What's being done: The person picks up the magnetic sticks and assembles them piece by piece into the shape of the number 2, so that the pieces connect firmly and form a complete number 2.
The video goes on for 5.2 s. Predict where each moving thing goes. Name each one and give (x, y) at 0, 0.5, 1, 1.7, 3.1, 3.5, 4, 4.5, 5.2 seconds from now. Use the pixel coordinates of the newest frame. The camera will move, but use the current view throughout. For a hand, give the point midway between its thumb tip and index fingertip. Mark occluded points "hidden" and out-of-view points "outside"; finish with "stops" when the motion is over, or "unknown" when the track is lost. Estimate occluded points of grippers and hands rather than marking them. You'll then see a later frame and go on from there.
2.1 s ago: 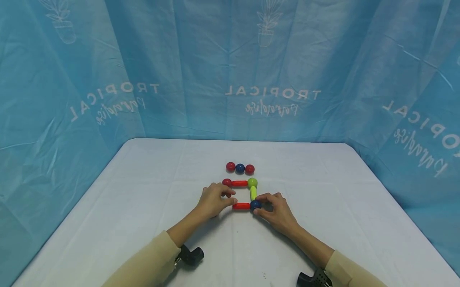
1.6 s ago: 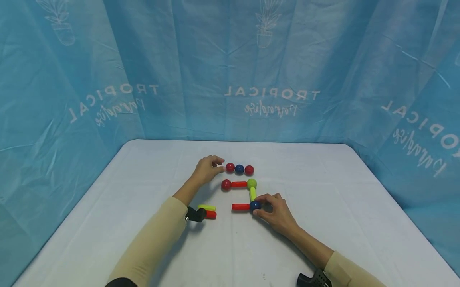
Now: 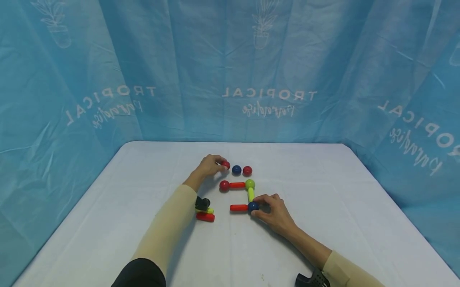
red magnetic ball: (225, 166) (219, 171) (220, 203) (224, 209) stops
left hand: (222, 165) (216, 170) (217, 201) (221, 207) (201, 217) (200, 219) (202, 220) (207, 222) (212, 219)

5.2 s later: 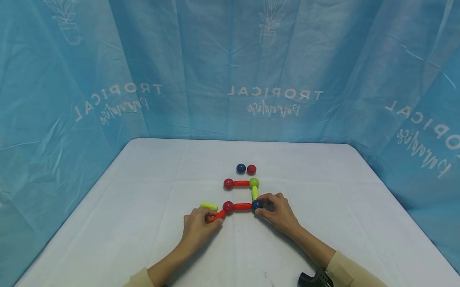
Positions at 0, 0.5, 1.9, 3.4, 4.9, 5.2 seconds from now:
red magnetic stick: (218, 216) (218, 216) (225, 221) stops
left hand: (216, 216) (216, 215) (220, 220) (221, 206) stops
right hand: (251, 205) (252, 205) (252, 205) (251, 205) (256, 192) (258, 176)

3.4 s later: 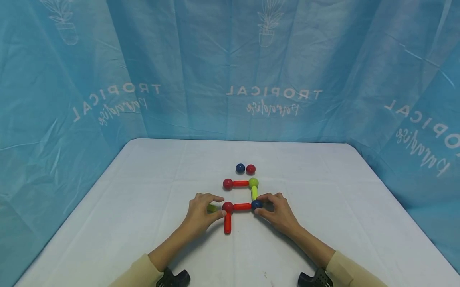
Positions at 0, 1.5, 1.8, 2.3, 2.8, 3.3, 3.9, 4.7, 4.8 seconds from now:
red magnetic ball: (251, 169) (251, 169) (251, 169) (251, 169) (251, 169) (263, 173) (271, 214) (234, 238) (232, 239)
right hand: (251, 205) (255, 192) (258, 176) (249, 166) (245, 168) (258, 172) (265, 213) (228, 237) (226, 238)

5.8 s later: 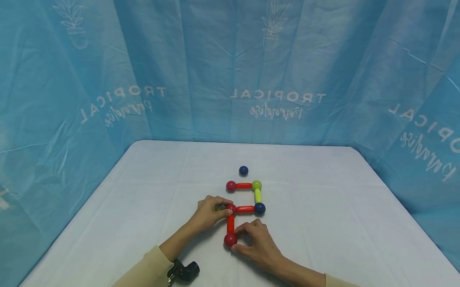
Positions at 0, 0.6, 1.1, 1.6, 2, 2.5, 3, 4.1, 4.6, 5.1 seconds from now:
yellow-green magnetic stick: (217, 209) (217, 209) (217, 209) (217, 209) (217, 209) (217, 209) (211, 209) (240, 203) (259, 219) (261, 232)
left hand: (227, 207) (227, 208) (227, 207) (226, 208) (226, 207) (208, 202) (189, 201) (209, 202) (225, 205) (228, 205)
right hand: (228, 239) (228, 239) (230, 236) (238, 210) (241, 198) (234, 198) (210, 205) (237, 203) (254, 219) (257, 232)

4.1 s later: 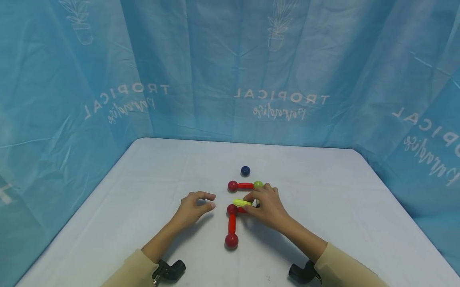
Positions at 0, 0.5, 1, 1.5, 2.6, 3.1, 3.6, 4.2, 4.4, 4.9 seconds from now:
yellow-green magnetic stick: (242, 203) (260, 220) (262, 232) (253, 242) (250, 242) stops
left hand: (210, 201) (226, 205) (229, 205) (229, 205) (223, 209) (228, 233) stops
right hand: (239, 203) (255, 220) (258, 233) (249, 241) (245, 240) (245, 240) (244, 239) (250, 186) (247, 174) (241, 167)

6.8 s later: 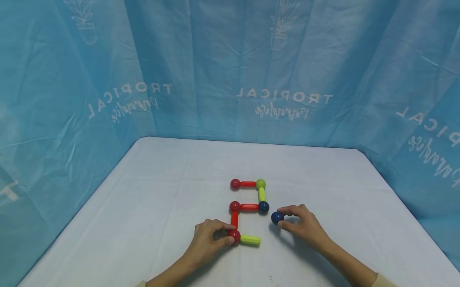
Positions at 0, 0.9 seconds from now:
dark blue magnetic ball: (277, 218) (267, 241)
right hand: (272, 216) (262, 239)

